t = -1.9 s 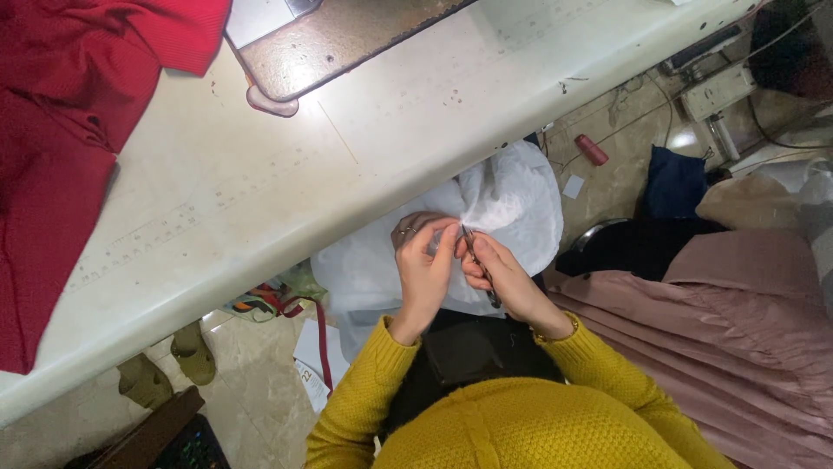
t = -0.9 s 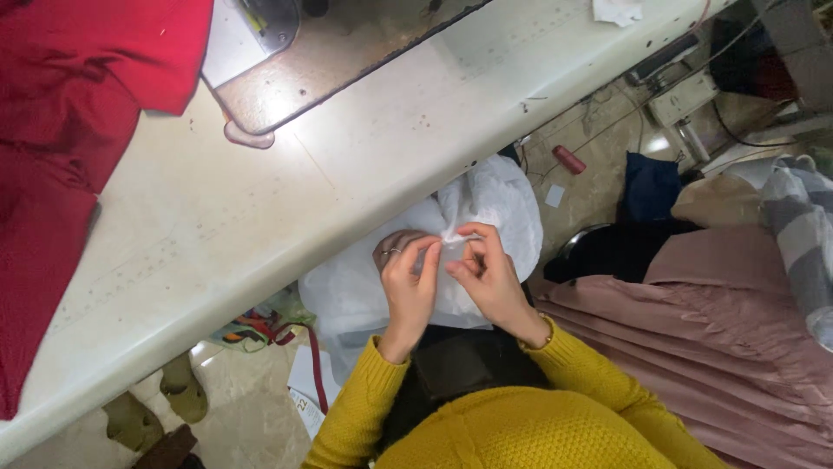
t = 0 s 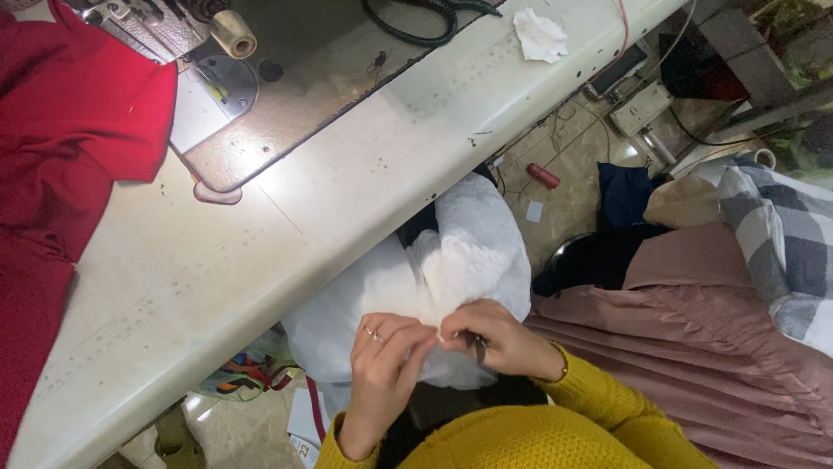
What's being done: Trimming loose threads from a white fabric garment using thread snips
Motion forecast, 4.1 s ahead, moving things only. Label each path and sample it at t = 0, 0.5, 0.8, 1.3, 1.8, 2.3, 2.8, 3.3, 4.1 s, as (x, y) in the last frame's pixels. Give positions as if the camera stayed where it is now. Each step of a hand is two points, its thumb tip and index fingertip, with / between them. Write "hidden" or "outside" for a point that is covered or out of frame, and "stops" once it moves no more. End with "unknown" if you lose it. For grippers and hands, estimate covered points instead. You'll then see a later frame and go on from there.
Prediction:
white fabric garment: (423, 289) (426, 265) (427, 261) stops
metal thread snips: (475, 344) (474, 298) (479, 281) (460, 284) (447, 281) (447, 280) (448, 280) (450, 280) (458, 280)
left hand: (432, 334)/(431, 334) (439, 287)/(439, 292) (442, 279)/(442, 282) (430, 270)/(433, 271) (427, 269)/(431, 268) (428, 270)/(431, 268) (429, 272)/(430, 272) stops
right hand: (444, 346)/(445, 340) (452, 287)/(452, 284) (456, 275)/(455, 267) (466, 287)/(451, 269) (450, 287)/(442, 266) (451, 285)/(443, 265) (452, 286)/(444, 270) (451, 280)/(442, 273) (439, 290)/(447, 269)

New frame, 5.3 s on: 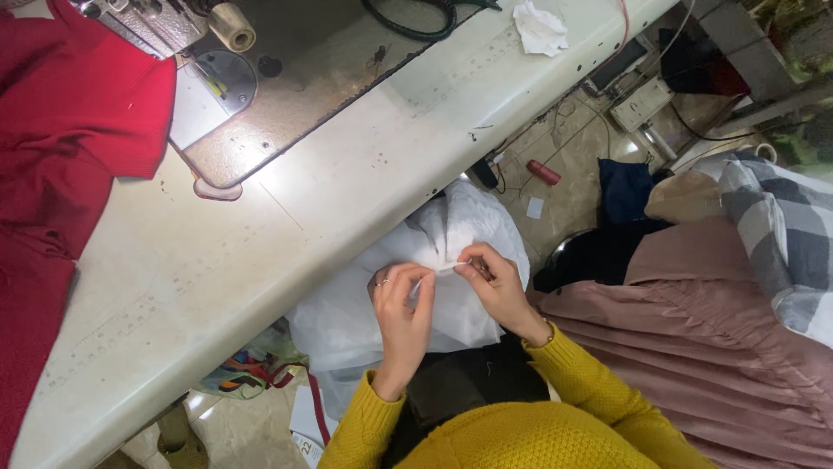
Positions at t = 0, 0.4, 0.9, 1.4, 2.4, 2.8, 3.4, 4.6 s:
metal thread snips: (479, 267) (476, 281) (481, 269) (490, 268) (455, 302) (456, 302) (473, 283) (474, 268)
right hand: (457, 265)/(460, 262) (451, 280)/(452, 276) (460, 265)/(462, 262) (464, 272)/(471, 252) (449, 281)/(431, 295) (450, 277)/(431, 292) (443, 289)/(450, 254) (451, 266)/(455, 258)

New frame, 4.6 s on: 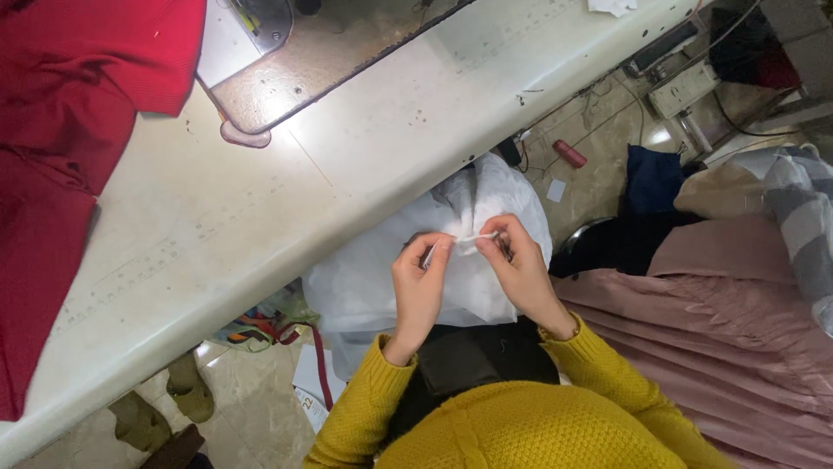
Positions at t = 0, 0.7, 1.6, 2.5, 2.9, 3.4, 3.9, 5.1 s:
white fabric garment: (445, 229) (444, 227) (442, 227) (449, 229) (452, 228) (447, 244) (419, 282) (447, 238)
metal thread snips: (502, 244) (466, 258) (470, 270) (470, 255) (492, 255) (493, 273) (471, 363) (517, 234)
left hand: (448, 239)/(454, 241) (447, 239)/(454, 238) (448, 239)/(454, 240) (450, 242)/(457, 244) (461, 245)/(457, 236) (440, 269)/(440, 273) (392, 360)/(393, 364) (467, 248)/(465, 253)
right hand: (479, 239)/(483, 232) (478, 260)/(462, 243) (480, 257)/(464, 239) (476, 249)/(468, 237) (469, 250)/(471, 246) (467, 269)/(466, 267) (426, 359)/(415, 352) (497, 236)/(515, 214)

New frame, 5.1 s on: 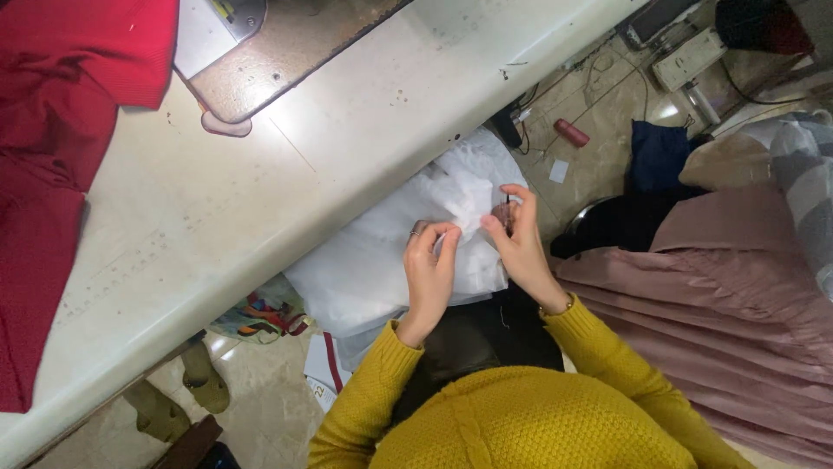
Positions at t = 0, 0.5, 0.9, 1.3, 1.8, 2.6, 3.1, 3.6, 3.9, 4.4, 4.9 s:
metal thread snips: (508, 212) (463, 243) (463, 241) (463, 240) (463, 241) (462, 242) (462, 242) (468, 243) (491, 228) (505, 257) (509, 235)
left hand: (456, 228)/(455, 233) (443, 229)/(445, 230) (443, 230)/(446, 230) (443, 231)/(446, 229) (444, 231)/(447, 231) (443, 232)/(446, 232) (443, 231)/(445, 231) (446, 232)/(448, 233) (446, 231)/(447, 234) (439, 267)/(441, 266) (456, 236)/(456, 242)
right hand: (488, 215)/(505, 192) (468, 246)/(456, 222) (467, 245)/(456, 224) (466, 245)/(455, 222) (468, 245)/(455, 223) (467, 246)/(455, 224) (466, 245)/(454, 223) (478, 233)/(463, 224) (461, 228)/(470, 204) (477, 263)/(476, 254) (483, 229)/(485, 225)

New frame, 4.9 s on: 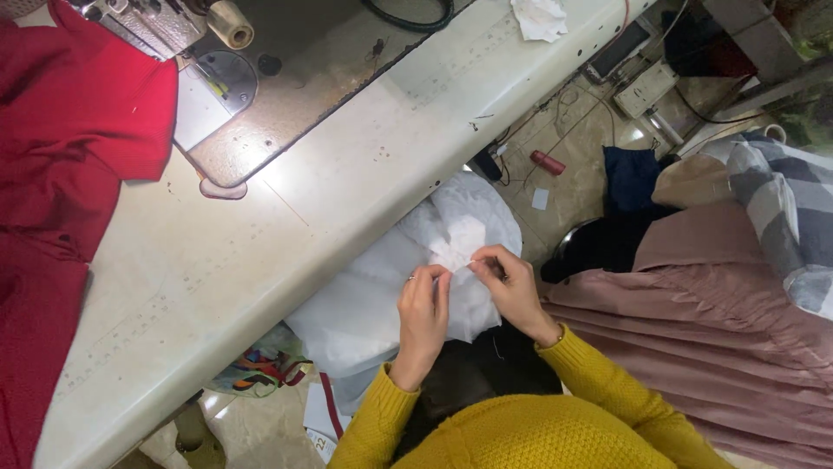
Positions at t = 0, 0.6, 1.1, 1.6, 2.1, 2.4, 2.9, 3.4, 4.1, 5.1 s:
metal thread snips: (496, 268) (494, 261) (466, 271) (455, 271) (456, 271) (455, 273) (458, 272) (465, 270) (475, 267) (454, 274)
left hand: (446, 274)/(446, 279) (456, 269)/(454, 270) (438, 264)/(440, 263) (438, 266)/(439, 263) (439, 268)/(440, 265) (440, 268)/(441, 266) (442, 271)/(444, 268) (443, 271)/(445, 269) (447, 269)/(440, 265) (421, 260)/(426, 263)
right hand: (471, 264)/(472, 261) (472, 260)/(478, 246) (467, 280)/(454, 248) (456, 279)/(448, 251) (456, 279)/(448, 254) (467, 270)/(452, 258) (458, 277)/(454, 259) (454, 272)/(449, 261) (457, 271)/(458, 264) (458, 278)/(447, 257)

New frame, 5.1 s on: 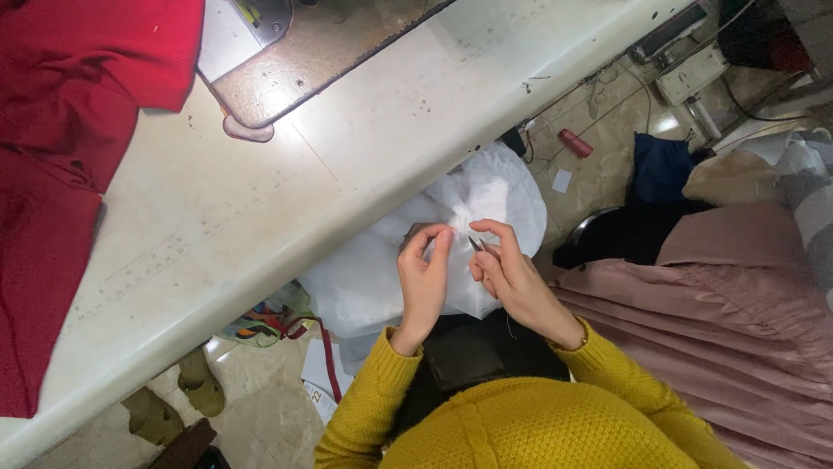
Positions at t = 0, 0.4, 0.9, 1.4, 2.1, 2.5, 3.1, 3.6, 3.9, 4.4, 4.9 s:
metal thread snips: (480, 248) (472, 243) (475, 240) (495, 242) (507, 247) (510, 240) (481, 247) (482, 248) (481, 244) (482, 242) (500, 241)
left hand: (448, 229)/(452, 233) (448, 232)/(454, 235) (454, 236)/(458, 239) (466, 245)/(462, 240) (468, 245)/(466, 252) (468, 233)/(469, 237) stops
right hand: (485, 252)/(475, 228) (475, 249)/(468, 227) (486, 240)/(476, 226) (475, 240)/(478, 235) (482, 239)/(487, 237) (501, 247)/(508, 224) (480, 256)/(475, 228) (482, 253)/(476, 230) (484, 249)/(479, 229) (481, 243)/(477, 234) (481, 237)/(488, 236)

